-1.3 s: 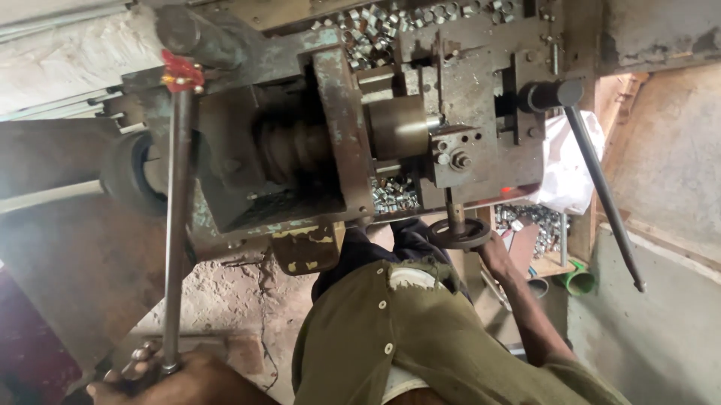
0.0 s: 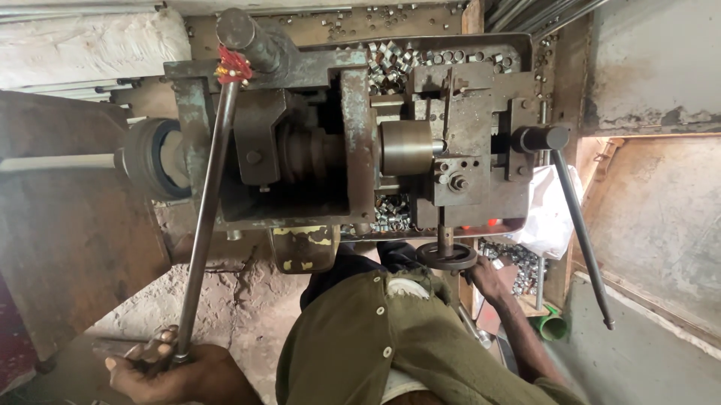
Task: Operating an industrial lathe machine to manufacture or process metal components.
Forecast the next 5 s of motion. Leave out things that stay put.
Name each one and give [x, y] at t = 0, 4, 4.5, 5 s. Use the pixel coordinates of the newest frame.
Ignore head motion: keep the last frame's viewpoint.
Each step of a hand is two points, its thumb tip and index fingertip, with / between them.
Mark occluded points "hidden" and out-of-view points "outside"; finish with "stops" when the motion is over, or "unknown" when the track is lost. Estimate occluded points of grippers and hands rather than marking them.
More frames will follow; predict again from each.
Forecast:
long steel lever with red cloth: [206, 216] hidden hidden [191, 224]
right hand: [468, 263]/[459, 269] [452, 283]/[446, 281] [480, 266]/[451, 284] [495, 265]/[467, 288]

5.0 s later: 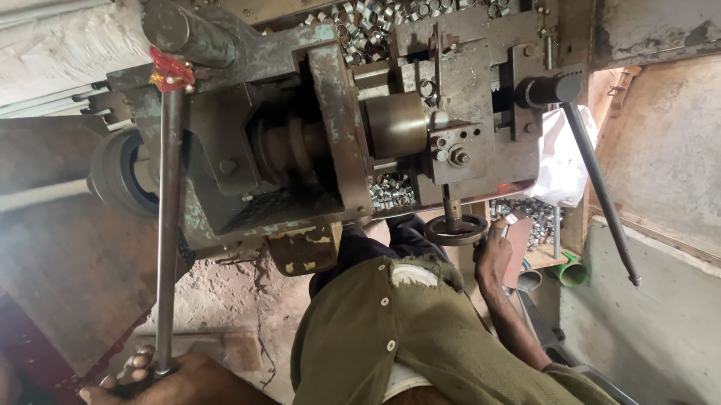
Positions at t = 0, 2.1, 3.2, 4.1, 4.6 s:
left hand: [130, 368]/[89, 393] [122, 362]/[83, 388] [127, 357]/[90, 380] [104, 385]/[91, 374] [83, 387]/[103, 368]
right hand: [504, 222]/[477, 247] [500, 224]/[474, 246] [459, 243]/[448, 246] [427, 244]/[430, 230] [501, 219]/[480, 244]

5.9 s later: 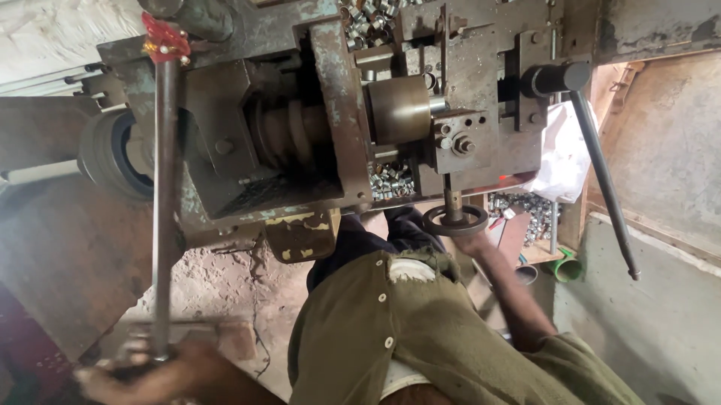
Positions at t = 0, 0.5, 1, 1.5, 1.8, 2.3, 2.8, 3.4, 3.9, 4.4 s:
long steel lever with red cloth: [164, 205] [161, 213] [161, 209] [161, 206] [160, 206] [168, 207] [178, 216] [176, 217] [165, 221] [166, 221]
left hand: [125, 354]/[92, 378] [87, 389]/[84, 368] [72, 382]/[93, 363] [87, 384]/[83, 358] [104, 372]/[82, 358] [138, 337]/[111, 366] [142, 350]/[106, 378] [148, 354]/[118, 376] [116, 372]/[74, 394] [126, 368]/[80, 377]
right hand: [442, 229]/[437, 228] [426, 246]/[435, 233] [500, 220]/[469, 226] [450, 229]/[443, 238] [470, 228]/[465, 231] [449, 230]/[440, 223] [438, 230]/[435, 224] [430, 233]/[429, 226] [475, 239]/[469, 232] [492, 227]/[465, 238]

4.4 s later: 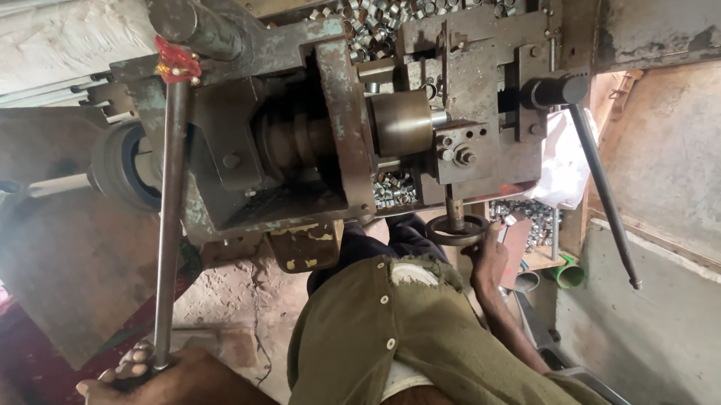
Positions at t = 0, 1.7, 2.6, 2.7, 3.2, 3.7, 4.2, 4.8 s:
long steel lever with red cloth: [170, 220] [168, 213] [161, 215] stops
left hand: [131, 367]/[86, 376] [73, 383]/[94, 365] [75, 388]/[92, 368] [74, 387]/[94, 369] [92, 376]/[101, 367] [118, 362]/[87, 372] [73, 384]/[101, 367] [77, 385]/[89, 365]
right hand: [495, 225]/[467, 237] [435, 244]/[435, 243] [498, 222]/[482, 246] [498, 221]/[487, 248] [424, 233]/[432, 233] [431, 234]/[417, 238] [464, 240]/[452, 244] [495, 220]/[466, 227]

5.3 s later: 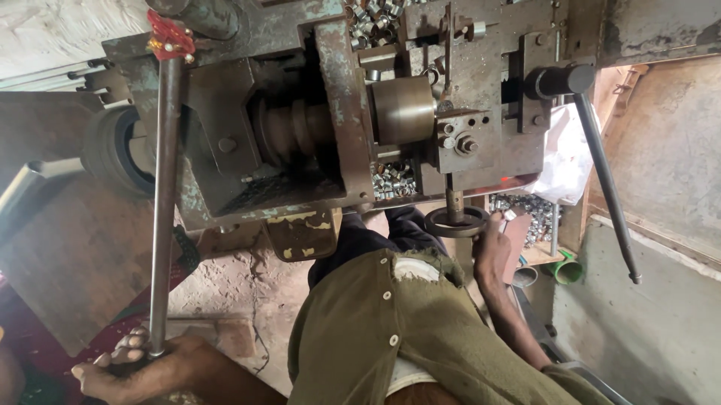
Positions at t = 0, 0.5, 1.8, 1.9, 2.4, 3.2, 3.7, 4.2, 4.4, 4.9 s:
left hand: [100, 363]/[89, 357] [113, 347]/[82, 358] [77, 376]/[102, 358] [77, 378]/[103, 357] [76, 375]/[105, 358] [137, 330]/[95, 364] [70, 376]/[99, 359] [66, 376]/[97, 362] [67, 377]/[95, 359] [110, 349]/[82, 361]
right hand: [493, 218]/[478, 235] [471, 236]/[461, 237] [494, 219]/[470, 237] [498, 216]/[476, 235] [450, 230]/[446, 234] [451, 226]/[442, 221] [446, 228]/[444, 221] [496, 216]/[476, 227] [498, 216]/[483, 229] [438, 224]/[440, 225]

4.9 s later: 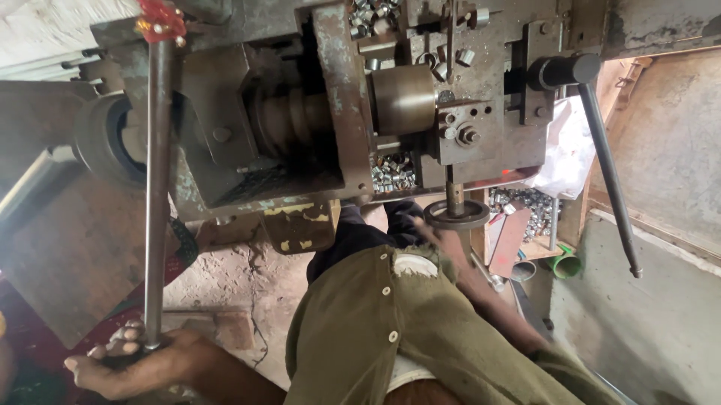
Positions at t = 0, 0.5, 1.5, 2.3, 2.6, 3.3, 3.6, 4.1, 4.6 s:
left hand: [110, 345]/[82, 356] [132, 330]/[92, 354] [71, 372]/[99, 352] [114, 338]/[86, 352] [84, 362]/[103, 346] [77, 367]/[96, 347] [77, 370]/[101, 349] [113, 345]/[94, 349] [115, 350]/[97, 347]
right hand: [441, 219]/[442, 220] [439, 223]/[429, 223] [483, 218]/[460, 230] [460, 217]/[448, 224] [470, 219]/[463, 223] [446, 226]/[440, 228] [439, 225]/[443, 216] [506, 207]/[482, 223] [431, 222]/[438, 218]

